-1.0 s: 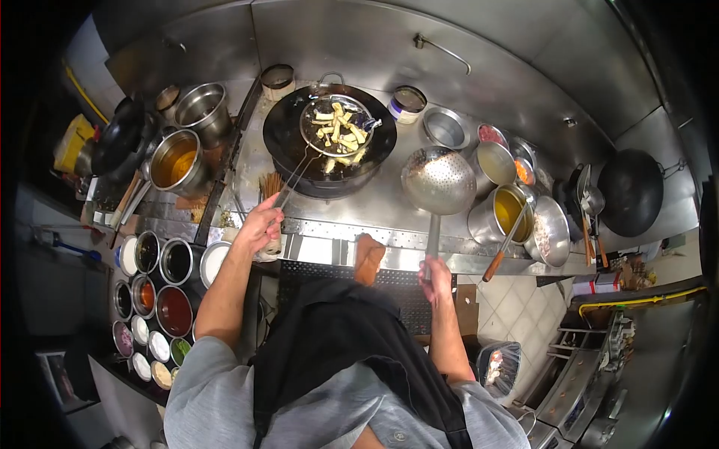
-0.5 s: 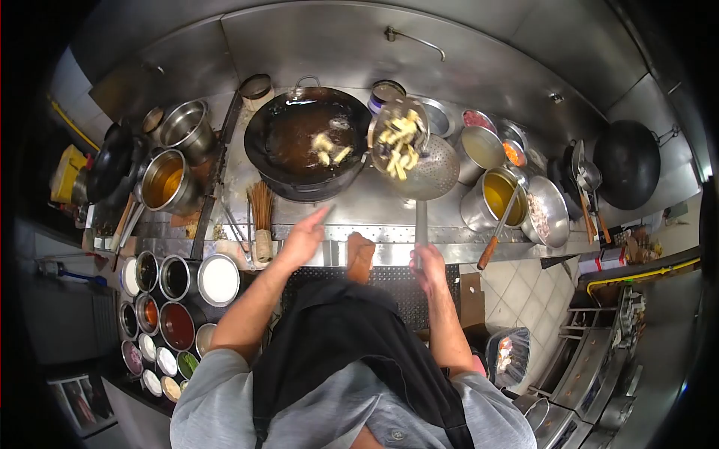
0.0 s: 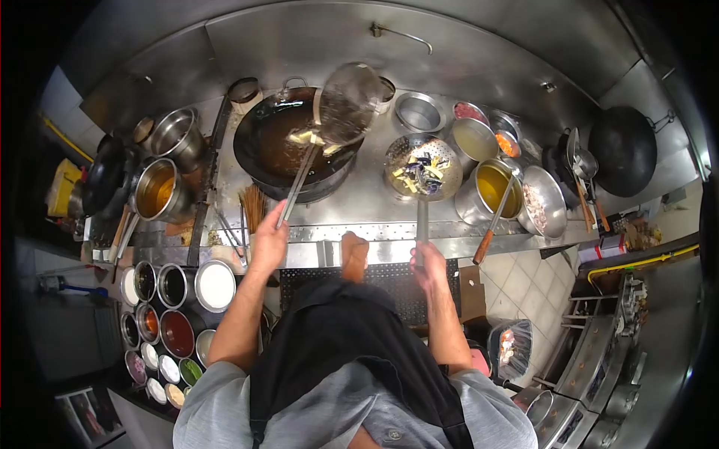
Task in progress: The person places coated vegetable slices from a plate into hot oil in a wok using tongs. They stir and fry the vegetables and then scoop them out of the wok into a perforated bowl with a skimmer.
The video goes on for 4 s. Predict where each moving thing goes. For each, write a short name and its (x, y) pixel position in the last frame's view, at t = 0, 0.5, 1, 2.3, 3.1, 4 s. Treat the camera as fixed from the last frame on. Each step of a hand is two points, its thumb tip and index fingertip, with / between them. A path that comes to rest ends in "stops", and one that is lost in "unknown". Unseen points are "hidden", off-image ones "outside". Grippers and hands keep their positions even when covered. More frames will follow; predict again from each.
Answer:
wire mesh skimmer: (347, 103) (273, 131) (314, 136) (255, 101) (305, 143) (274, 122)
fried eggplant slices: (422, 172) (415, 179) (412, 181) (409, 175) stops
left hand: (285, 223)/(284, 204) (246, 214)/(243, 197) (266, 231)/(265, 210) (215, 203)/(216, 183) (248, 230)/(251, 209) (206, 187)/(214, 170)
right hand: (421, 243)/(419, 243) (419, 251)/(418, 251) (416, 253)/(415, 253) (415, 238)/(413, 239) (431, 243)/(419, 246) (413, 308)/(411, 312)

